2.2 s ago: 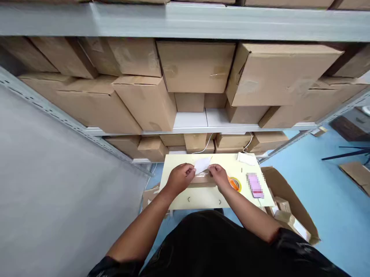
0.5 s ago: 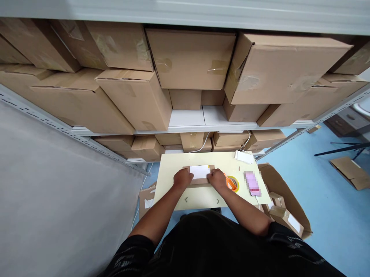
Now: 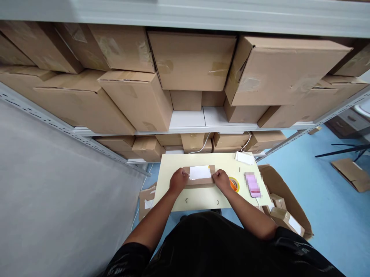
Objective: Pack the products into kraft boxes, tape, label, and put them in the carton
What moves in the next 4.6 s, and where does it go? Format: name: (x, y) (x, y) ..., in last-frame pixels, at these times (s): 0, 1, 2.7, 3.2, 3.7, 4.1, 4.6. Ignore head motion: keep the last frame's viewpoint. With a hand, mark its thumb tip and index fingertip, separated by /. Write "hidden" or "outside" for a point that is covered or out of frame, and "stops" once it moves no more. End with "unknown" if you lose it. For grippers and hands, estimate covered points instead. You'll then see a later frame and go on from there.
white shipping label: (200, 172) (200, 173) (266, 169) (307, 176) (344, 206) (337, 207) hidden
small taped kraft box: (199, 176) (199, 175) (252, 170) (287, 176) (314, 203) (284, 207) (284, 207)
left hand: (185, 175)/(186, 175) (182, 179)/(183, 175) (248, 171)/(246, 165) (284, 165)/(282, 163) (320, 187)/(316, 185) (325, 188)/(320, 184) (313, 182)/(308, 182)
right hand: (215, 175)/(215, 176) (215, 176)/(214, 174) (282, 182)/(276, 174) (328, 197)/(322, 190) (364, 234)/(357, 227) (361, 234)/(353, 229) (339, 225)/(329, 221)

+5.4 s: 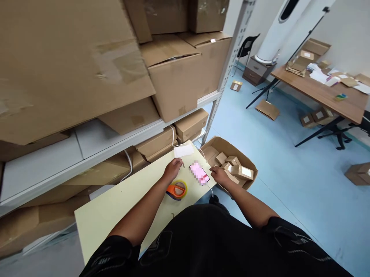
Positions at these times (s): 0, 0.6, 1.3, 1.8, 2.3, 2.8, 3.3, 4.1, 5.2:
left hand: (182, 161)/(183, 162) (167, 180)/(169, 181) (162, 198)/(164, 197) outside outside outside outside unknown
right hand: (213, 174)/(209, 171) (204, 170)/(199, 168) (186, 166)/(183, 167) (152, 211)/(150, 209) outside outside outside outside unknown

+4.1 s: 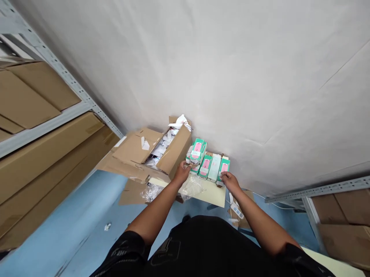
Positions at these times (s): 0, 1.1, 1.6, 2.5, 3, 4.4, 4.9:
green and pink product box: (198, 150) (203, 149) (233, 168) outside outside outside outside
left hand: (192, 165)/(187, 162) (201, 154)/(199, 154) (228, 174)/(226, 170) outside outside outside outside
right hand: (222, 176)/(220, 175) (206, 153)/(206, 154) (233, 172)/(236, 172) outside outside outside outside

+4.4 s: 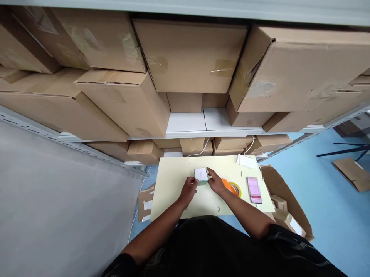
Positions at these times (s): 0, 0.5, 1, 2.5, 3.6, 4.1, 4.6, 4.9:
green and pink product box: (201, 176) (201, 176) (201, 177) (204, 181) (199, 183) (200, 186) (199, 201) (198, 216)
left hand: (197, 180)/(196, 180) (195, 174)/(196, 170) (197, 182)/(198, 175) (197, 177)/(198, 173) (202, 181)/(197, 174) (203, 180)/(198, 170) (196, 166)/(191, 166) (195, 158)/(194, 160)
right hand: (210, 181)/(206, 170) (203, 183)/(206, 181) (202, 183)/(206, 168) (202, 180)/(205, 174) (206, 177)/(205, 180) (206, 179)/(206, 183) unknown

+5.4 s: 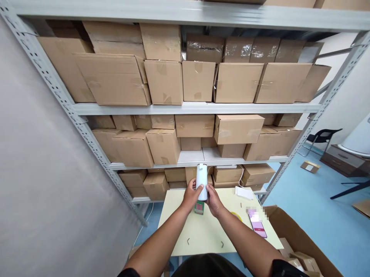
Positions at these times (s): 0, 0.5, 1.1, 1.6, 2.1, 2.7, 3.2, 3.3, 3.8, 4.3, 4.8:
pale blue bottle: (202, 182) (201, 182) (201, 184) (202, 186) (202, 188) (203, 189) (201, 191) (201, 191) (199, 193) (200, 193) (207, 178)
left hand: (203, 185)/(198, 180) (203, 185)/(201, 182) (203, 186)/(199, 184) (203, 188)/(199, 184) (201, 188)/(200, 185) (202, 190)/(199, 186) (200, 190)/(199, 187) (202, 191)/(200, 187) (201, 191)/(199, 187) (201, 191)/(199, 185) (199, 195)/(196, 192)
right hand: (206, 185)/(203, 184) (205, 185)/(204, 184) (205, 186)/(204, 185) (205, 185)/(204, 185) (205, 185)/(203, 184) (205, 185)/(204, 186) (204, 186)/(203, 185) (204, 186)/(203, 185) (202, 189)/(202, 187) (200, 187)/(201, 185) (206, 177)/(211, 174)

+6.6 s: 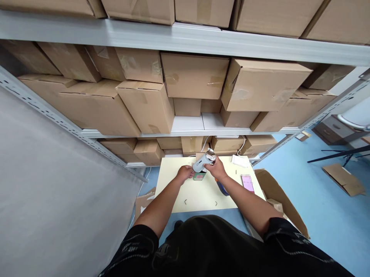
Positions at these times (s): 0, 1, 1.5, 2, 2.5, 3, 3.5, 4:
pale blue bottle: (203, 162) (201, 168) (202, 170) (201, 171) (201, 170) (202, 170) (203, 167) (204, 167)
left hand: (194, 169)/(194, 170) (195, 170)/(195, 172) (195, 171)/(196, 173) (196, 171)/(196, 173) (196, 170)/(196, 172) (198, 169)/(197, 172) (199, 168)/(198, 171) (203, 169)/(202, 167)
right hand: (204, 164)/(208, 158) (201, 174)/(203, 167) (202, 175)/(204, 167) (202, 177)/(202, 169) (205, 172)/(204, 164) (206, 167)/(205, 166) (206, 167)/(206, 169) (207, 167)/(208, 168)

